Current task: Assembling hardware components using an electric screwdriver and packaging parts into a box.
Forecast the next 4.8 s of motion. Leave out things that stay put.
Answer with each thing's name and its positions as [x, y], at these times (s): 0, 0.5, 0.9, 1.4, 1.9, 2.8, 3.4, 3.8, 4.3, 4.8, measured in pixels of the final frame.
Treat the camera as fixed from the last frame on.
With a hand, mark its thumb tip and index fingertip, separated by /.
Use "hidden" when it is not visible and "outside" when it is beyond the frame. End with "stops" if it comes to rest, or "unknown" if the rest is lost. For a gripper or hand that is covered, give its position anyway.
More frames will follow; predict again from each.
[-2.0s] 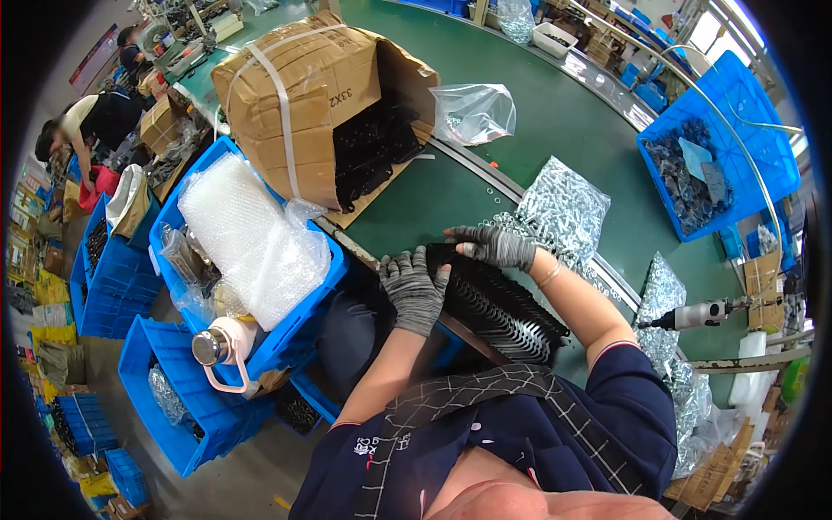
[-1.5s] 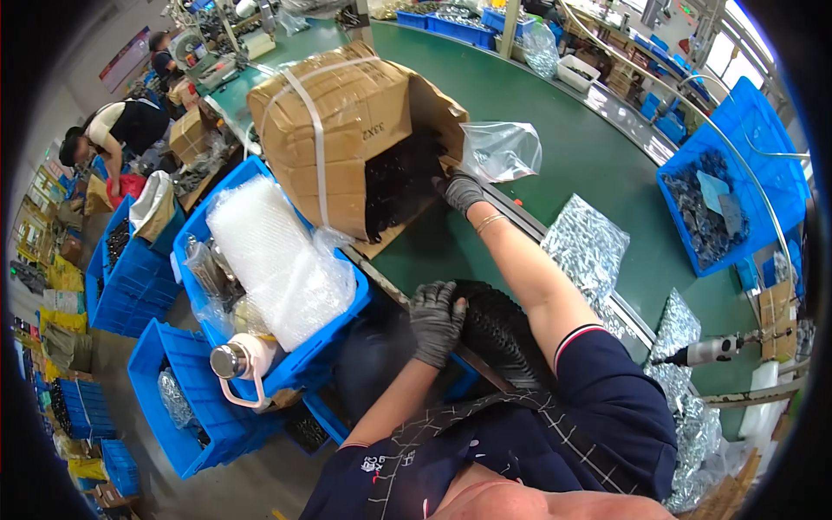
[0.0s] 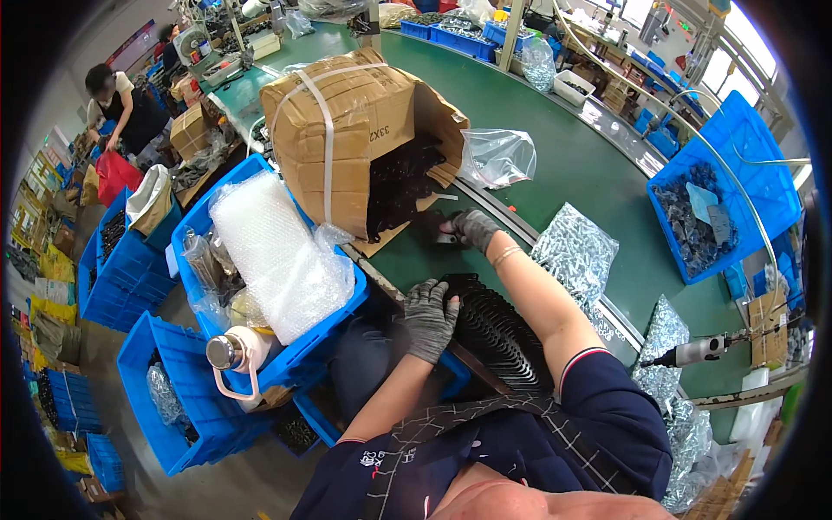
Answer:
black metal plate: [432, 227] [456, 276] hidden hidden hidden hidden hidden hidden hidden hidden
black metal plate: hidden hidden hidden hidden [440, 180] [459, 215] [457, 268] hidden hidden hidden
black metal plate: hidden hidden hidden hidden hidden hidden hidden hidden [440, 209] [463, 239]
right hand: [440, 229]/[448, 233] [460, 256]/[452, 251] [439, 238]/[432, 240] [449, 208]/[445, 203] [452, 225]/[448, 209] [473, 233]/[474, 223] [477, 253]/[466, 246] [436, 216]/[427, 204] [453, 207]/[449, 197] [457, 221]/[455, 214]

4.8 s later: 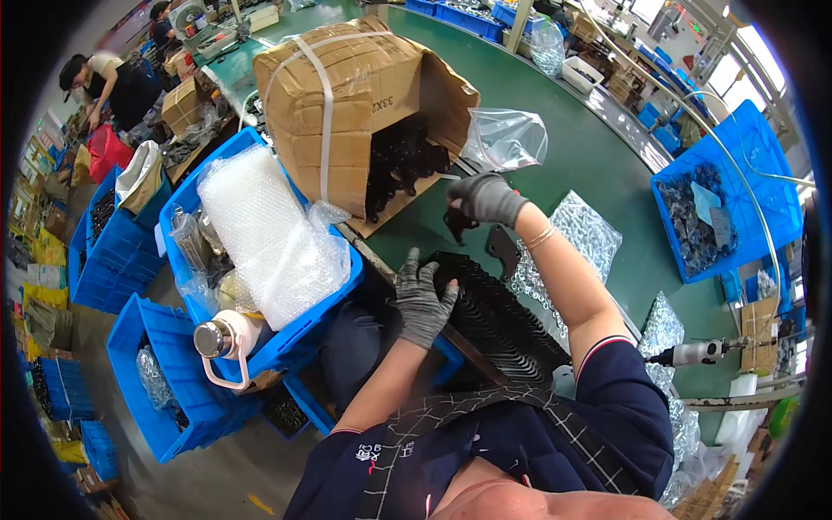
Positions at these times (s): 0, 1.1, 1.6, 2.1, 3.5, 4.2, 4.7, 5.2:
row of stacked black metal plates: [497, 318] [496, 315] [498, 320] [492, 315] [480, 306] [468, 309] [474, 304] [477, 307]
black metal plate: [502, 248] [494, 246] [434, 270] hidden hidden hidden hidden hidden
left hand: [452, 286]/[435, 266] [442, 276]/[427, 260] [446, 274]/[424, 256] [435, 265]/[427, 252] [414, 261]/[414, 242] [417, 268]/[422, 245] stops
right hand: [454, 205]/[451, 198] [490, 245]/[495, 223] [442, 252]/[423, 246] [471, 210]/[459, 192] [444, 197]/[433, 182] [389, 174]/[398, 164] [423, 204]/[423, 208] [439, 203]/[438, 208]

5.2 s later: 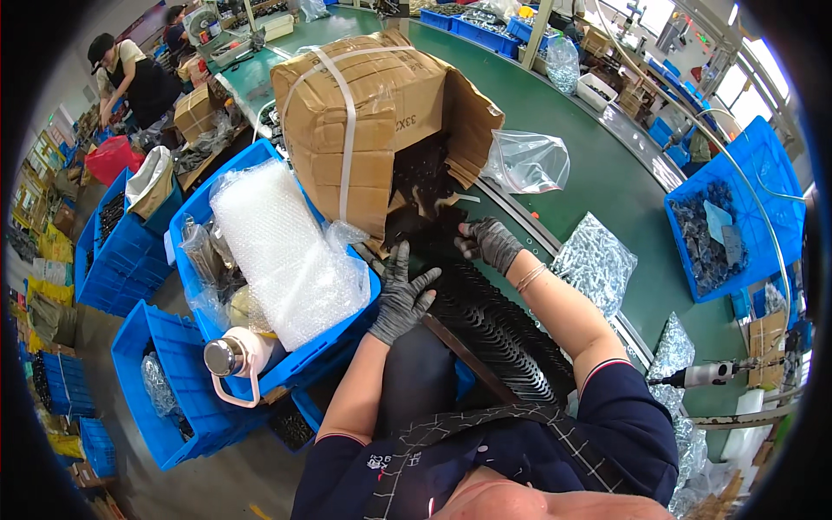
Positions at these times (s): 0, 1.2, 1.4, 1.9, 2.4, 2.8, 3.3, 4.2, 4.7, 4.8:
row of stacked black metal plates: [494, 331] [492, 332] [494, 329] [494, 324] [496, 327] [496, 329] [497, 338] [523, 356] stops
black metal plate: hidden hidden hidden [437, 199] [436, 200] [436, 249] hidden hidden hidden hidden
left hand: [431, 291]/[435, 270] [437, 294]/[431, 265] [434, 294]/[427, 266] [434, 294]/[428, 267] [435, 294]/[430, 263] [434, 294]/[431, 264] [432, 291]/[427, 264] [462, 324]/[468, 293] unknown
right hand: [458, 224]/[457, 229] [403, 240]/[389, 215] [420, 234]/[409, 209] [441, 214]/[442, 190] [445, 206]/[445, 197] [434, 235]/[438, 238] [435, 268]/[430, 262] [484, 301]/[476, 278] [462, 361]/[464, 298] [463, 359]/[465, 299]

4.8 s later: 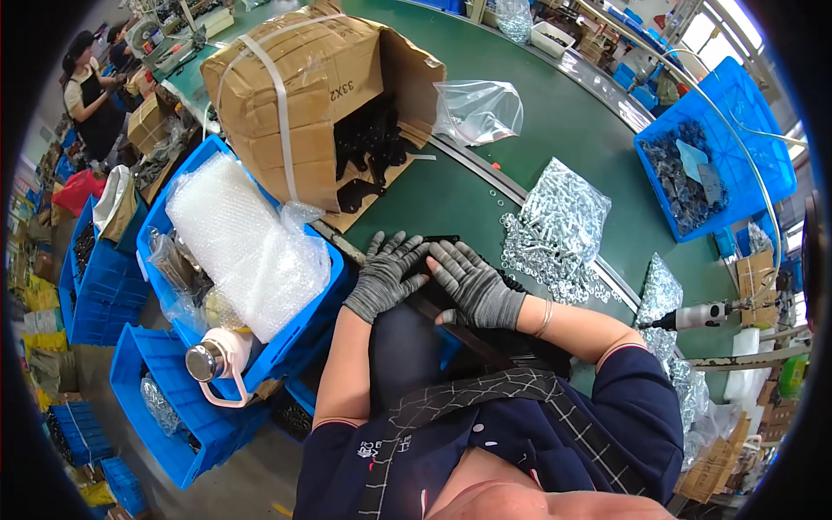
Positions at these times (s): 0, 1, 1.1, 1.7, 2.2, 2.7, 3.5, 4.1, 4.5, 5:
row of stacked black metal plates: [497, 312] [478, 298] [481, 293] [484, 296] [465, 286] [482, 296] [484, 304] [477, 304] [482, 304] [504, 317]
black metal plate: hidden [380, 162] [392, 163] [429, 229] hidden hidden hidden hidden hidden hidden
bunch of loose black metal plates: hidden [365, 131] [365, 131] [365, 131] [355, 143] [398, 171] [412, 173] stops
right hand: [439, 323]/[432, 260] [404, 211]/[407, 203] [380, 174]/[384, 163] [445, 222]/[430, 219] [362, 146]/[345, 112] [432, 172]/[410, 152] [420, 207]/[411, 196] [412, 240]/[394, 228] [421, 245]/[402, 239] [446, 259]/[430, 255]

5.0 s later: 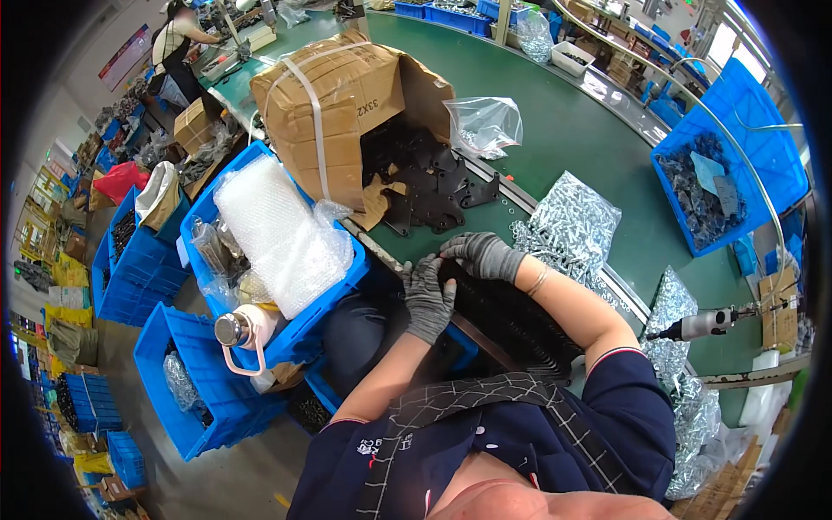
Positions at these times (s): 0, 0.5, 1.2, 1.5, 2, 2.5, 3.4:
right hand: [459, 261]/[445, 256] [453, 223]/[454, 195] [460, 236]/[468, 225] [429, 216]/[429, 188] [455, 241]/[445, 236] [391, 207]/[398, 185] [459, 221]/[447, 212]

